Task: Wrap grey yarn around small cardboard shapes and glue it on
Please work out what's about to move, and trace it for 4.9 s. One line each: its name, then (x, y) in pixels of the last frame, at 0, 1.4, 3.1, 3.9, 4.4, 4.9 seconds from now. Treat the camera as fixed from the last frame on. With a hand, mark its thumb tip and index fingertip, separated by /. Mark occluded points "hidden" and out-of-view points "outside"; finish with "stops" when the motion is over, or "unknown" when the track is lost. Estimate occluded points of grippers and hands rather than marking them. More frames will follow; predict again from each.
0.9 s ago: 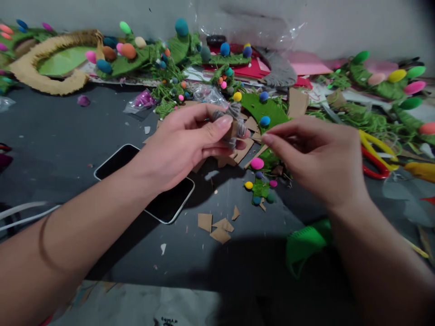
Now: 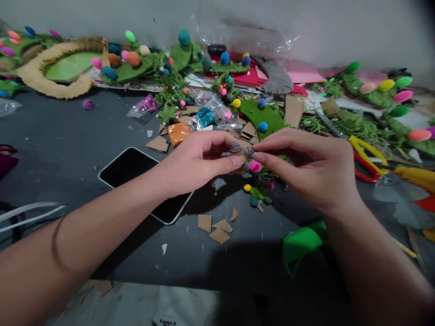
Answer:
small cardboard shape wrapped in grey yarn: (242, 158) (246, 156) (242, 154) (246, 167) (248, 167) (251, 173)
yellow hot glue gun: (424, 182) (424, 182) (424, 182) hidden hidden (392, 231)
left hand: (247, 162)/(247, 158) (254, 160)/(251, 147) (247, 156)/(252, 143) (236, 161)/(249, 164) (238, 162)/(253, 166) (243, 171)/(258, 169)
right hand: (258, 158)/(255, 153) (263, 161)/(255, 163) (260, 189)/(243, 162) unknown

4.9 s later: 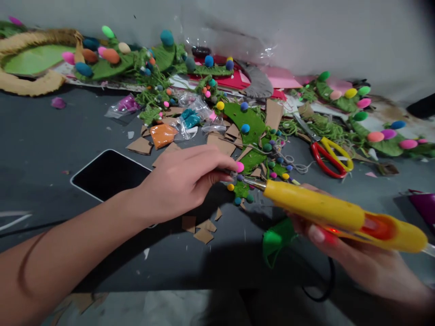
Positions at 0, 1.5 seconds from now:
yellow hot glue gun: (341, 219) (324, 212)
left hand: (224, 172)/(237, 170) (229, 178)/(242, 177)
right hand: (297, 226)/(293, 220) (290, 226)/(285, 225)

